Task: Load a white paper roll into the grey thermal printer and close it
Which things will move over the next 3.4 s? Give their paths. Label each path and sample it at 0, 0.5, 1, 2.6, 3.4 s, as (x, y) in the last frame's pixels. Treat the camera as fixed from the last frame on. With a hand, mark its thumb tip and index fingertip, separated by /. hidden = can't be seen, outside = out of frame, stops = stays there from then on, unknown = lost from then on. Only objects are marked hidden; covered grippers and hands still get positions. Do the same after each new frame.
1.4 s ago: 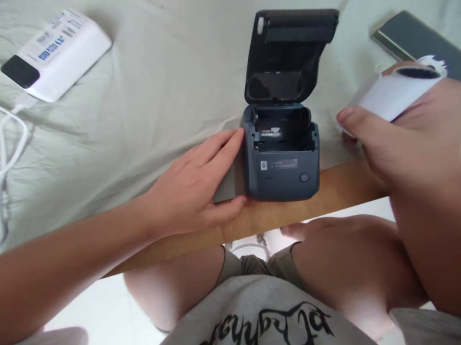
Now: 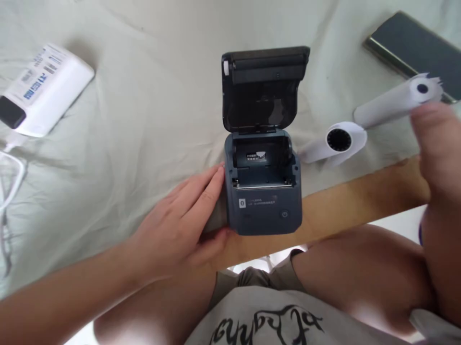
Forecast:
grey thermal printer with hinged lid: (264, 172) (264, 172) (264, 172) (262, 184) (264, 193)
white paper roll with narrow core: (398, 102) (408, 105) (280, 177) (270, 202) (270, 202)
left hand: (216, 218)/(230, 161) (220, 218)/(232, 161) (223, 221)/(235, 165) (217, 216)/(246, 177) (224, 210)/(232, 156)

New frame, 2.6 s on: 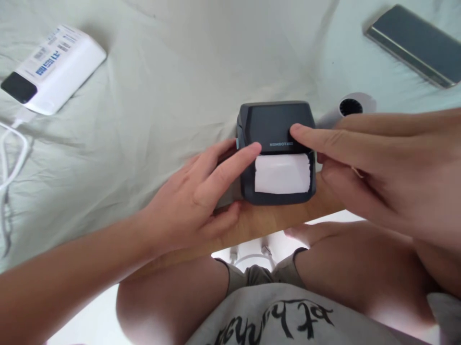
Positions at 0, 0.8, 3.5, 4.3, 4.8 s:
left hand: (226, 195)/(259, 147) (232, 190)/(242, 136) (231, 197)/(240, 124) (231, 196)/(246, 146) (229, 191)/(248, 144)
right hand: (327, 161)/(281, 139) (323, 211)/(312, 204) unknown

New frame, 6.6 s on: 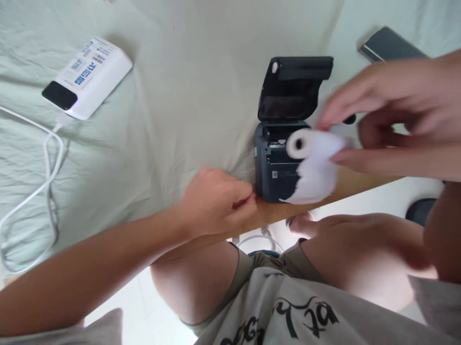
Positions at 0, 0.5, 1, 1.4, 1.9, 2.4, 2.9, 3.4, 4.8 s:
white paper roll with wide black core: (344, 113) (344, 113) (344, 113) (328, 135) (329, 139) (334, 140) (355, 129) (291, 131) (280, 141)
white paper roll with narrow core: hidden (399, 108) (383, 104) stops
left hand: (244, 197)/(221, 208) (238, 191)/(218, 209) (236, 189)/(222, 207) (236, 188)/(220, 209) (236, 190)/(219, 208) (236, 188)/(217, 210) (239, 191)/(219, 209) (243, 192)/(221, 207) (252, 190)/(265, 156)

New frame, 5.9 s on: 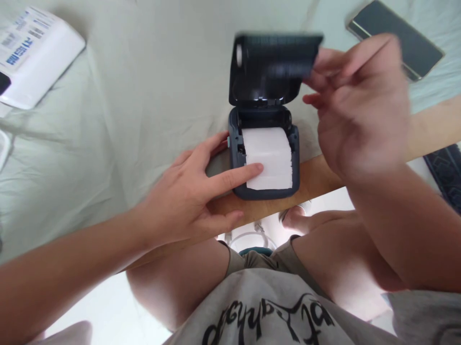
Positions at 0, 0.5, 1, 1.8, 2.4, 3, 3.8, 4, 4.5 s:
white paper roll with wide black core: (267, 154) (270, 170) (270, 170) (270, 170) (270, 170) (269, 142) (379, 87) (408, 72) (407, 75)
left hand: (234, 205)/(261, 167) (237, 202)/(249, 141) (235, 203)/(241, 136) (233, 201)/(238, 132) (236, 198)/(232, 131) (233, 197)/(237, 134) stops
right hand: (306, 104)/(339, 87) (264, 137)/(263, 115) (287, 117)/(280, 109) (277, 151)/(274, 99) (270, 151)/(270, 84) (274, 140)/(260, 118) unknown

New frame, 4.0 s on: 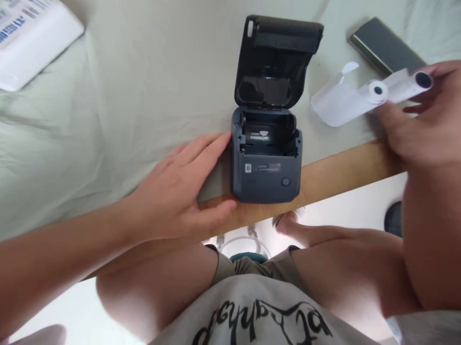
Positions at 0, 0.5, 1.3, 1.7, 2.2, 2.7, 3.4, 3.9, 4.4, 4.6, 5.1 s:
white paper roll with narrow core: (351, 101) (351, 101) (360, 104) (358, 111) (343, 129) (330, 106) (328, 118) (325, 121) (282, 116) (282, 113) (271, 145)
right hand: (354, 108)/(397, 81) (345, 115)/(349, 82) (312, 127)/(328, 98) (320, 128)/(328, 93) (310, 136)/(313, 136) (301, 138)/(319, 97) (303, 141)/(310, 102) (297, 146)/(304, 102) (271, 125)/(267, 121) (269, 119)/(274, 115) (261, 162)/(275, 165)

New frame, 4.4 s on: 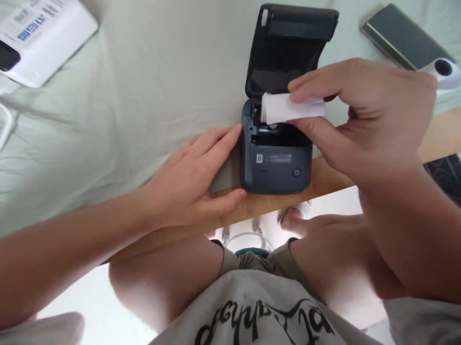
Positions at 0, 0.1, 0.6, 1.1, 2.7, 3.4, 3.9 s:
grey thermal printer with hinged lid: (277, 135) (277, 135) (277, 135) (276, 135) (275, 145) (277, 136) (277, 136)
white paper roll with narrow core: (292, 107) (292, 104) (280, 136) (278, 153) (276, 160) (275, 138) hidden
left hand: (237, 190)/(248, 126) (238, 190)/(248, 127) (237, 190)/(248, 118) (231, 186)/(268, 162) (228, 178)/(243, 124) (227, 180)/(248, 127) (227, 179)/(245, 127)
right hand: (282, 116)/(277, 112) (280, 109)/(284, 106) (272, 151)/(285, 155) (302, 121)/(315, 62) (279, 151)/(275, 98) (272, 136)/(265, 122) unknown

